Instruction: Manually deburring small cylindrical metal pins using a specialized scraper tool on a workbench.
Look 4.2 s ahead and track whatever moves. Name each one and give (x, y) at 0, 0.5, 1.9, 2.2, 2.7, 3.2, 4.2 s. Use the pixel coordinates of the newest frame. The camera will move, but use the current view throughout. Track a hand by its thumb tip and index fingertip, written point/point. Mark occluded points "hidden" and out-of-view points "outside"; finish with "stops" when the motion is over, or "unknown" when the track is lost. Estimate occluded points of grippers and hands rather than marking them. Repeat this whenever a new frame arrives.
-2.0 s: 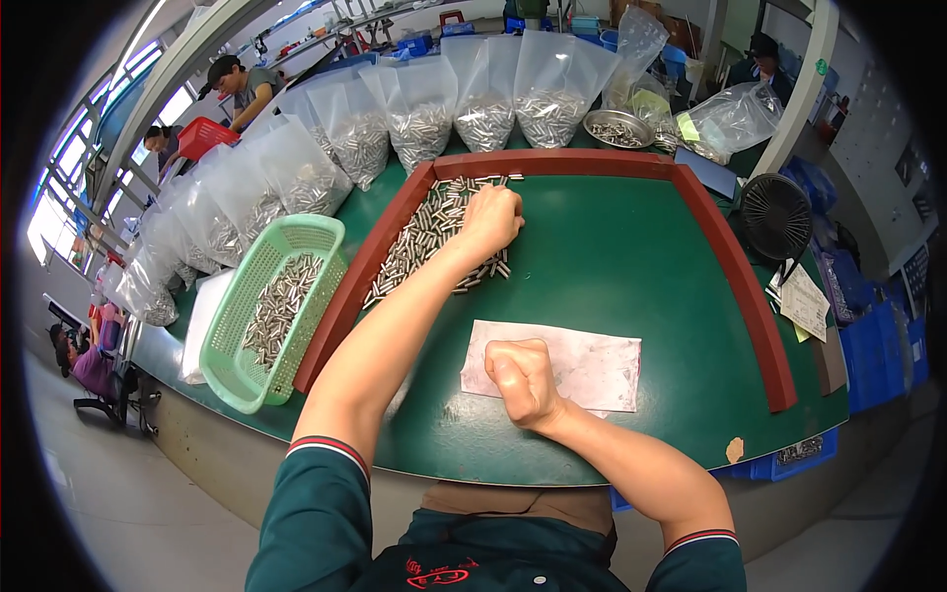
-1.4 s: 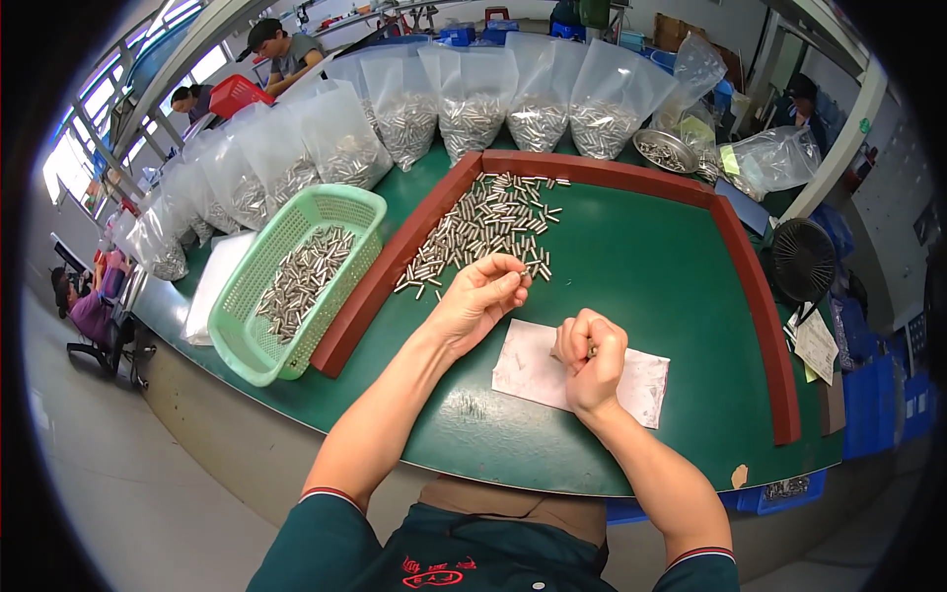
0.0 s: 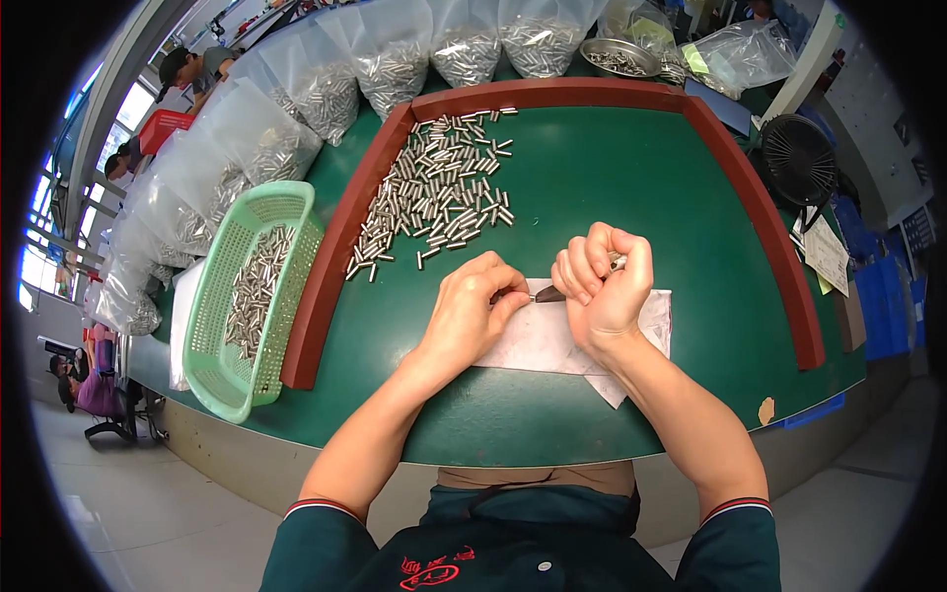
small cylindrical metal pin: (530, 297) (528, 299) (546, 362) (543, 359) (475, 253) (468, 238) hidden
left hand: (518, 300)/(513, 294) (515, 300)/(511, 292) (534, 344)/(524, 329) (545, 373)/(539, 352) (458, 249)/(473, 250) (450, 239)/(461, 240) (428, 253)/(427, 250)

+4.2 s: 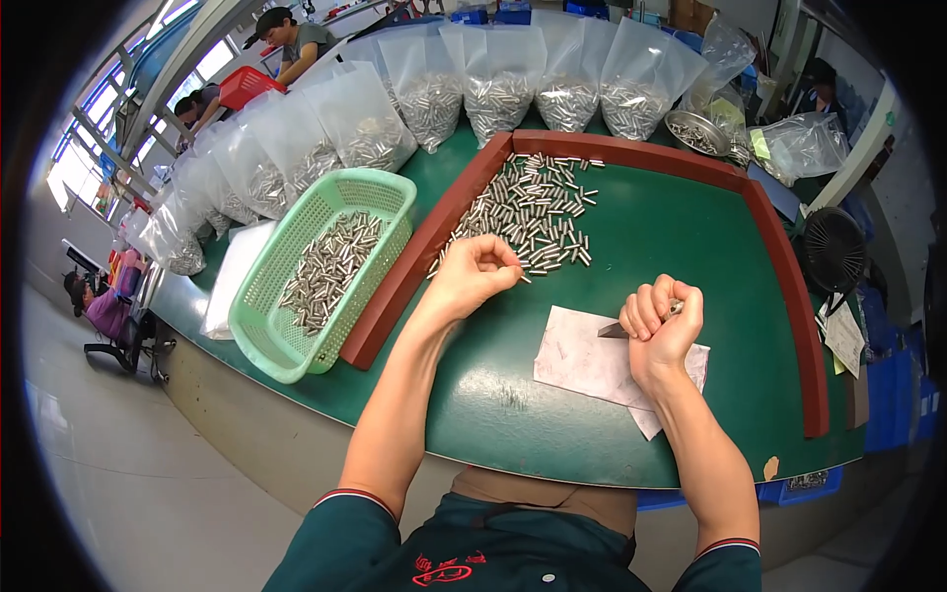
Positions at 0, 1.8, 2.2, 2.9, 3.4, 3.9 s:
small cylindrical metal pin: (524, 278) (527, 272) (532, 259) (530, 269) (506, 267) hidden
left hand: (511, 274)/(510, 272) (521, 262)/(518, 267) (523, 255)/(530, 249) (527, 260)/(532, 267) (512, 246)/(517, 258) (537, 278)/(529, 277)

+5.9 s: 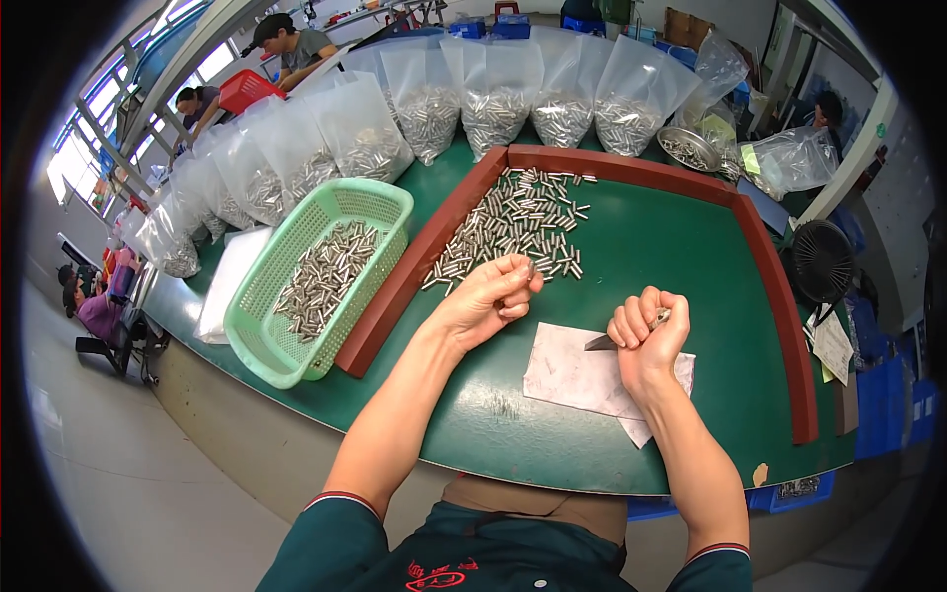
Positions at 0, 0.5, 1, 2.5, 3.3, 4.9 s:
metal scraper tool: (623, 333) (623, 333) (624, 333) hidden (597, 351) (616, 343)
small cylindrical metal pin: (531, 271) (538, 275) (537, 293) (562, 352) (561, 352) hidden
left hand: (522, 268)/(527, 271) (525, 269)/(534, 274) (531, 283)/(538, 295) (551, 352)/(543, 350) (552, 349)/(545, 348) (502, 273)/(495, 269)

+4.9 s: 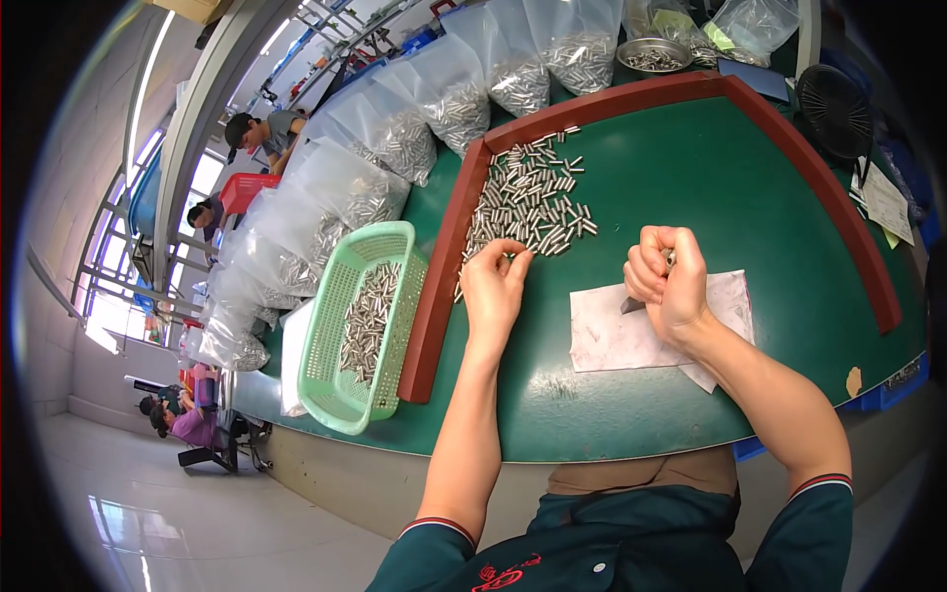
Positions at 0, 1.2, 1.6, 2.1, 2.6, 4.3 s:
small cylindrical metal pin: (516, 255) (546, 255) (534, 264) hidden hidden hidden
small cylindrical metal pin: hidden hidden hidden (561, 249) (531, 254) (563, 263)
left hand: (519, 258)/(512, 257) (532, 257)/(552, 251) (518, 247)/(543, 256) (558, 256)/(550, 249) (547, 245)/(544, 256) (553, 262)/(568, 253)

